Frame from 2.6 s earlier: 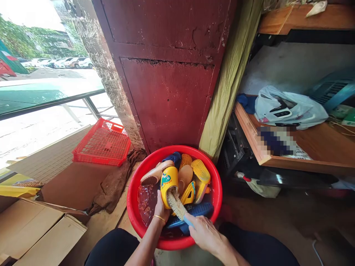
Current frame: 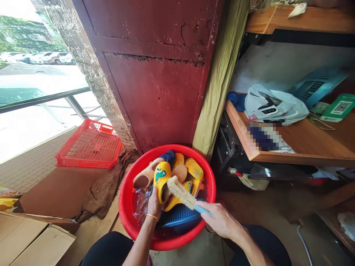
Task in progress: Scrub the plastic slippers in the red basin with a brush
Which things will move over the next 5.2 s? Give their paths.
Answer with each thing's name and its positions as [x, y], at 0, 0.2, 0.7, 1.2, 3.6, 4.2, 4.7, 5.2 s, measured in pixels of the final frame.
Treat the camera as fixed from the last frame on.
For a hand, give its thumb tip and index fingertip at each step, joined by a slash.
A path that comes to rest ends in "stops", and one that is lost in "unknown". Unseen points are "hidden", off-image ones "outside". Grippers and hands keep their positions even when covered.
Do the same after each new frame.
scrub brush with blue handle: [187, 197] [194, 185] [191, 186] hidden [170, 222] [166, 179] [179, 175] [191, 167]
yellow dinosaur slipper: [162, 181] [165, 181] [165, 167] [184, 170] stops
beige plastic sandal: [146, 176] [146, 176] [146, 176] [146, 176] [148, 197] [153, 200] [154, 196] [173, 172]
beige plastic sandal: [180, 174] [180, 174] [180, 174] [168, 183] [160, 176] stops
left hand: [158, 186]/[162, 184] [166, 189]/[169, 184] [167, 179]/[162, 170] [180, 174]/[180, 175] [141, 184]/[145, 182] [149, 188]/[151, 183] [151, 182]/[153, 179] [170, 174]/[172, 170]
right hand: [204, 214]/[195, 204] [203, 206]/[198, 193] [197, 202]/[195, 195] unknown

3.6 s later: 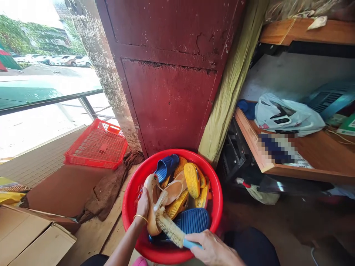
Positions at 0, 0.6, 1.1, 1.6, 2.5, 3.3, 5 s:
scrub brush with blue handle: [175, 233] [172, 186] [186, 182] [198, 175] hidden [184, 190] [177, 218]
beige plastic sandal: [153, 204] [158, 208] [159, 203] [181, 178] hidden [186, 177] [186, 177]
blue plastic slipper: [190, 222] [190, 222] [190, 222] [190, 222] [184, 224] [165, 210] [156, 195]
left hand: [146, 188]/[150, 187] [154, 194]/[156, 188] [156, 188]/[158, 184] [177, 180]/[178, 176] [185, 243]/[187, 218] [169, 215]/[176, 206] [159, 184]/[152, 177]
right hand: [195, 246]/[190, 244] [176, 201]/[173, 193] [192, 198]/[190, 189] [190, 196]/[191, 189] unknown

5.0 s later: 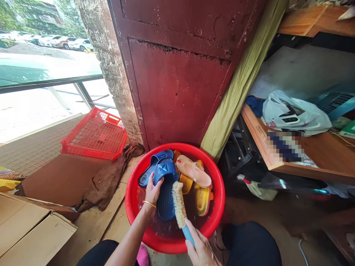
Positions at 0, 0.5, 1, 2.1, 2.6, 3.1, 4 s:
scrub brush with blue handle: [181, 211] [177, 212] hidden hidden [178, 213] [170, 183] hidden
blue plastic slipper: [166, 188] [166, 186] [165, 183] [162, 178] [165, 182] [174, 173] [163, 188]
left hand: [163, 177]/[156, 170] [165, 178]/[155, 170] [167, 179]/[155, 171] [163, 177]/[153, 172] [163, 183]/[154, 172] [163, 191]/[163, 174] [156, 190]/[156, 188]
right hand: [191, 241]/[185, 218] [184, 246]/[177, 222] unknown

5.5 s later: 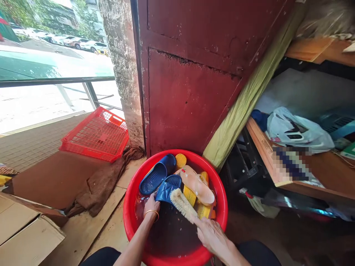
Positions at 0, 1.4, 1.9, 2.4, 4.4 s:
scrub brush with blue handle: [185, 208] hidden [216, 167] [187, 204] [196, 220]
blue plastic slipper: [168, 190] [181, 182] [195, 175] [204, 174] [204, 174]
yellow cartoon duck slipper: hidden [172, 230] [175, 225] [170, 219] [167, 179]
left hand: [158, 197]/[158, 195] [179, 186]/[178, 181] [181, 217]/[166, 204] [173, 211]/[177, 198] [168, 178]/[160, 171]
right hand: [201, 229]/[192, 216] [187, 218]/[197, 196] [210, 181]/[219, 171] [194, 227]/[189, 210] [208, 242]/[201, 225]

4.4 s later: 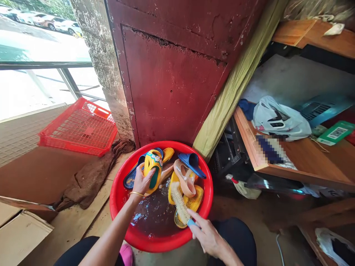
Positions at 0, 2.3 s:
scrub brush with blue handle: [181, 207] [189, 172]
yellow dinosaur slipper: [173, 188] [181, 189]
yellow cartoon duck slipper: [152, 170] [179, 176]
left hand: [154, 169]/[147, 163] [169, 204]/[165, 184]
right hand: [191, 225]/[187, 210] [186, 180]/[186, 180]

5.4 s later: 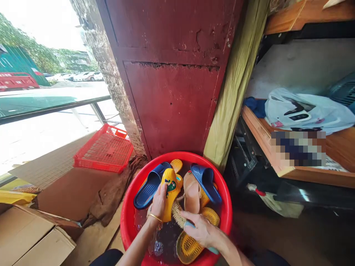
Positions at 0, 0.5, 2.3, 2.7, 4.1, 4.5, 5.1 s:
scrub brush with blue handle: [183, 219] [208, 195] [191, 195] [181, 205] [199, 206] [200, 201] [207, 199]
yellow dinosaur slipper: [169, 189] [165, 181] hidden hidden hidden hidden hidden
beige plastic sandal: [191, 193] [191, 193] [191, 193] [191, 193] [191, 193] [202, 192] [208, 197]
yellow cartoon duck slipper: [178, 183] [178, 183] [166, 189] [175, 192] [173, 195] [177, 191] [179, 198]
left hand: [165, 182]/[169, 180] [167, 184]/[163, 177] [158, 190]/[162, 190] [173, 194]/[176, 192] [162, 195]/[163, 194] [175, 204]/[168, 187] [172, 210]/[169, 200]
right hand: [187, 227]/[177, 212] [213, 211]/[209, 197] [197, 216]/[192, 201] [183, 218]/[179, 204] [209, 225]/[200, 209] [204, 211]/[198, 198] [210, 212]/[205, 203]

